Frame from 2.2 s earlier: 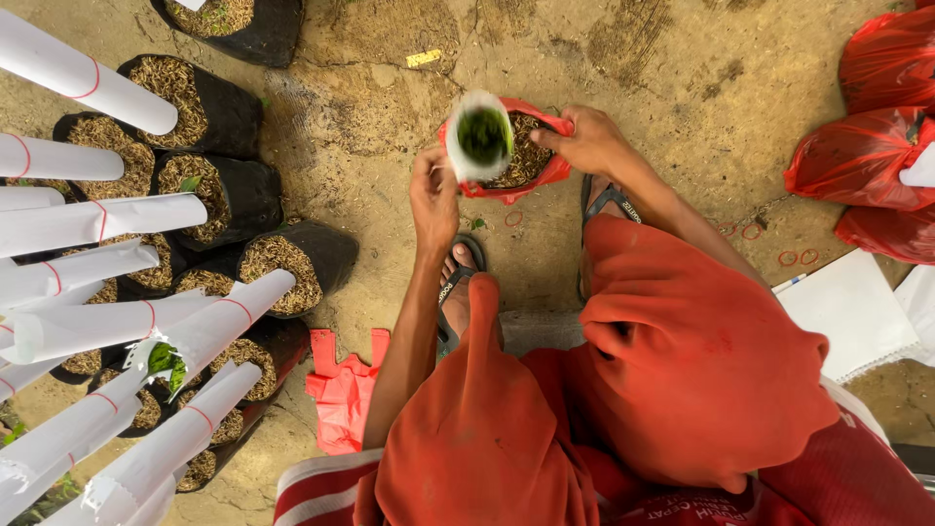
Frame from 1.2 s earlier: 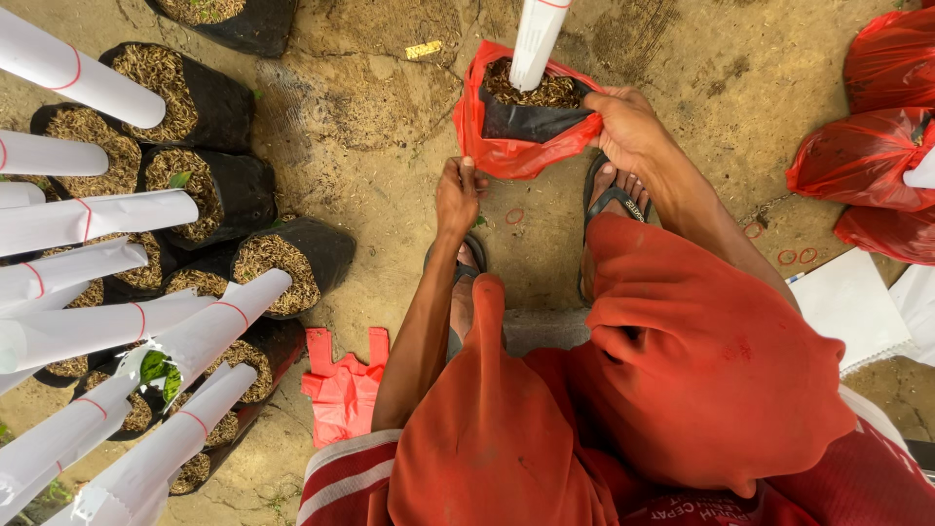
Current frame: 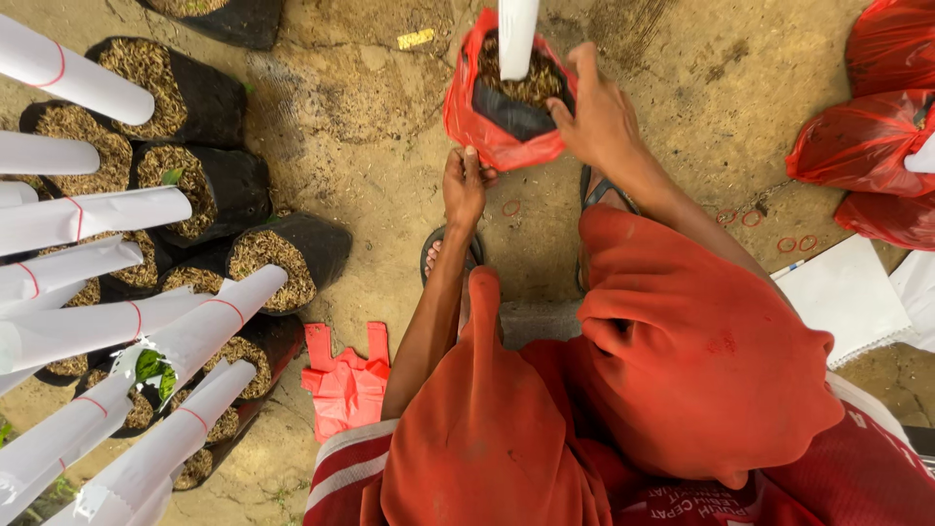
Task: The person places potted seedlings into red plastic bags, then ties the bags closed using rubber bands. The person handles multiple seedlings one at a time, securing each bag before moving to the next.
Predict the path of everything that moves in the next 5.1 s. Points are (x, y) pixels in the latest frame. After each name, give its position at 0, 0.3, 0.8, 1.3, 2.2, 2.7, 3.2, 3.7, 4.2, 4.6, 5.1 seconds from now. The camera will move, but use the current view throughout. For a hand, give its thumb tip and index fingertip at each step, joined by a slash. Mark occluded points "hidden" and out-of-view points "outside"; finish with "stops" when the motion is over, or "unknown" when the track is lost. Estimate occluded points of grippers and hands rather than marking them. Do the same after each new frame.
potted seedling in white paper sleeve: (516, 66) (508, 78) (517, 84) (529, 63) (497, 138) (501, 89) (520, 48) (526, 108) (493, 65) (521, 64) (491, 85)
red plastic bag: (500, 146) (478, 148) (506, 166) (503, 149) (537, 83) (538, 139) (538, 115) (527, 53) (525, 76) (489, 80) (528, 76)
left hand: (469, 150)/(478, 163) (469, 161)/(478, 166) (478, 165)/(487, 171) (485, 158)/(493, 170) (469, 148)/(449, 139) (462, 95)/(474, 105) (470, 62)/(474, 83) (493, 112)/(474, 92) (515, 71)/(470, 82) (528, 114)/(494, 117) (513, 163)/(488, 154)
right hand: (552, 100)/(569, 74) (502, 138)/(525, 111) (545, 138)/(575, 141) (569, 120)/(557, 125) (571, 118)/(574, 103) (584, 99)/(592, 67) (588, 56)/(591, 34) (594, 86)/(594, 86) (536, 102)/(554, 103) (534, 114)/(532, 111) (532, 113)/(540, 105)

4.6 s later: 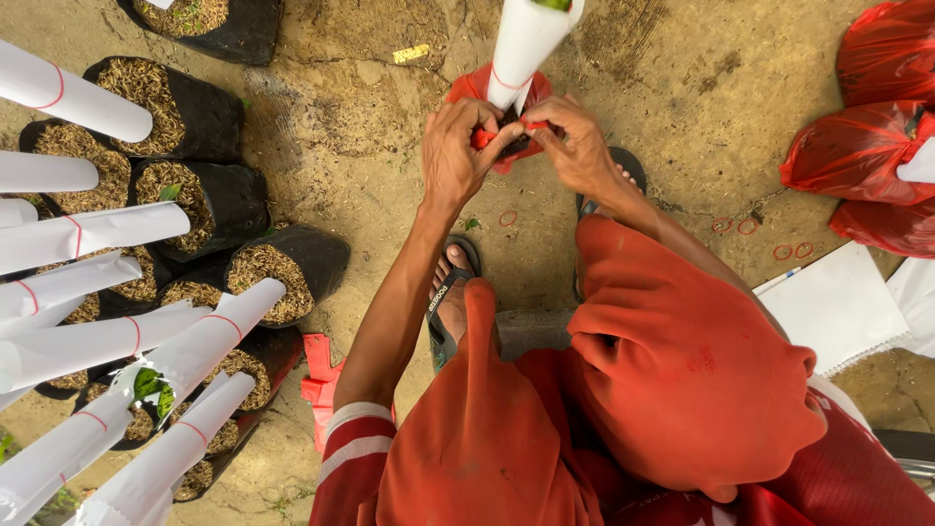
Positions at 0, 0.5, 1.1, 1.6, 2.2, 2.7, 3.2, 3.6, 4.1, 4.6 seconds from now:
potted seedling in white paper sleeve: (510, 80) (481, 101) (496, 86) (508, 93) (530, 92) (537, 101) (518, 93) (506, 99) (515, 101) (520, 124)
red plastic bag: (479, 96) (517, 92) (518, 119) (489, 120) (484, 113) (485, 112) (487, 111) (491, 123) (488, 121) (480, 135)
left hand: (517, 129)/(485, 132) (504, 176)/(480, 168) (505, 130)/(507, 119) (493, 140)/(495, 129) (491, 145)/(506, 116) (511, 157)/(512, 125) (519, 147)/(500, 117) (520, 157)/(498, 143) (515, 157)/(497, 150) (525, 180)/(507, 179)
right hand: (525, 128)/(523, 125) (522, 128)/(530, 120) (542, 130)/(542, 117) (538, 168)/(526, 164) (545, 169)/(529, 165) (547, 174)/(531, 175) (521, 146)/(520, 136) (527, 157)/(525, 149) (523, 150)/(529, 145) (522, 156)/(519, 144)

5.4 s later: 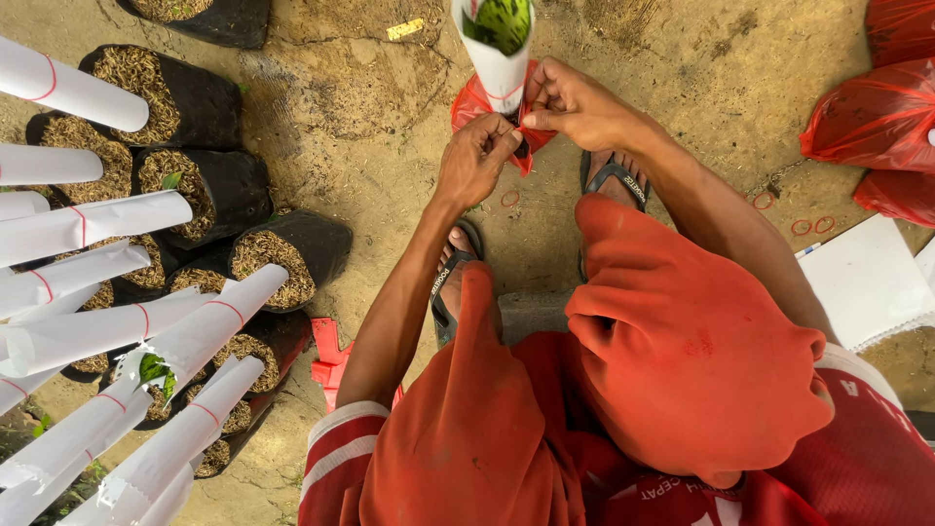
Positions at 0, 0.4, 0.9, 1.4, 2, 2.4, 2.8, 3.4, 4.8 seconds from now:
potted seedling in white paper sleeve: (501, 76) (535, 80) (496, 75) (538, 85) (527, 80) (526, 86) (527, 92) (504, 98) (541, 79)
red plastic bag: (482, 108) (487, 103) (502, 116) (493, 101) (483, 99) (479, 103) (482, 103) (472, 107) (502, 108)
left hand: (519, 136)/(507, 148) (508, 152)/(501, 150) (506, 138)/(497, 147) (513, 154)/(505, 154) (520, 137)/(515, 133) (514, 141)/(498, 139) (515, 145)/(498, 142) (516, 141)/(492, 145) (499, 147)/(488, 140)
right hand: (529, 120)/(529, 95) (549, 103)/(539, 89) (546, 105)/(545, 93) (548, 99)/(540, 95) (537, 135)/(540, 121) (539, 158)/(529, 148) (540, 160)/(534, 150) (581, 444)/(557, 309) (545, 117)/(552, 71)

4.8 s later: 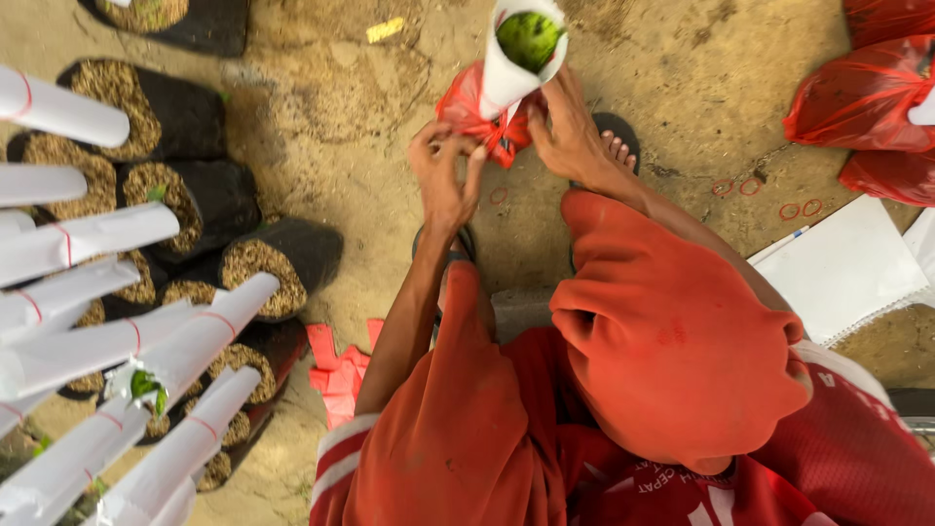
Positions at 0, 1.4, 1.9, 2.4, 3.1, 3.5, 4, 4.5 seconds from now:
potted seedling in white paper sleeve: (508, 80) hidden hidden hidden hidden outside stops
red plastic bag: (476, 111) (806, 23) stops
red plastic bag: hidden hidden (313, 396) (341, 332) (329, 233) (430, 159) (477, 110) (502, 73)
stack of flat red plastic bags: (339, 374) (339, 374) (326, 391) (383, 327) (396, 277) (371, 264) stops
left hand: (479, 150)/(468, 144) (420, 202)/(413, 193) (354, 378)/(309, 400) (349, 368)/(342, 358) (331, 233)/(335, 264) (409, 126)/(397, 158) (458, 121)/(459, 129) (510, 102)/(488, 90)
right hand: (523, 117)/(527, 71) (533, 132)/(564, 88) (457, 182)/(450, 151) (470, 177)/(466, 147) (442, 226)/(432, 214) (419, 132)/(414, 125) (509, 65)/(511, 47) (507, 67)/(501, 73)

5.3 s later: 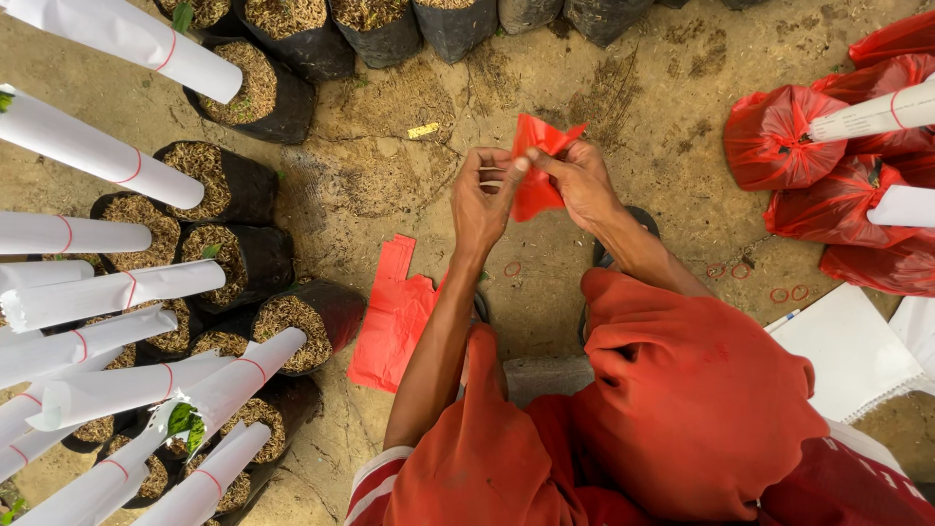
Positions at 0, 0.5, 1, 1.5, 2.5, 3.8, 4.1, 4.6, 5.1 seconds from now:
red plastic bag: (539, 164) (495, 151) (505, 154) (513, 172) (513, 176) (488, 159) (521, 160) (481, 189) (486, 193)
potted seedling in printed paper sleeve: (605, 18) (605, 18) (605, 18) (605, 18) (605, 18) (616, 50) (593, 59) (568, 149) (566, 162)
left hand: (522, 167)/(506, 163) (430, 149)/(430, 151) (527, 173)/(471, 151) (490, 160)/(479, 161) (462, 167)/(467, 147) (466, 199)/(448, 149) (504, 190)/(480, 140) (503, 210)/(471, 153) (501, 220)/(478, 153)
right hand: (533, 152)/(529, 146) (560, 149)/(578, 150) (533, 146)/(528, 154) (531, 154)/(524, 162) (573, 137)/(560, 152) (659, 27)/(657, 24) (626, 98)/(602, 99) (591, 184)/(574, 179) (591, 186)/(577, 182)

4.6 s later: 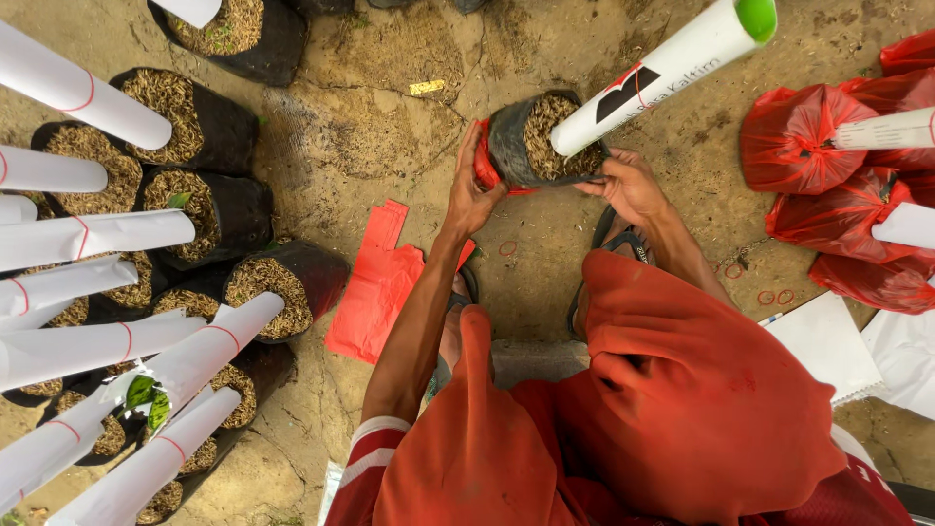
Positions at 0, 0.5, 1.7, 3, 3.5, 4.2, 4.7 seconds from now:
red plastic bag: (486, 164) (494, 168) (507, 201) (519, 142) (524, 140) (530, 143) (520, 208)
potted seedling in printed paper sleeve: (584, 127) (583, 142) (531, 140) (490, 227) (491, 222) (506, 210) (540, 145)
left hand: (508, 188)/(479, 122) (506, 199)/(489, 124) (474, 163)/(476, 175) (474, 197)/(483, 172) (476, 197)/(482, 175) (489, 174)/(487, 158) (474, 165)/(477, 171)
right hand: (602, 166)/(585, 159) (605, 169)/(589, 163) (569, 152)/(566, 161) (564, 149)/(561, 158) (564, 148)/(555, 143) (556, 170)/(562, 156) (575, 165)/(572, 167)

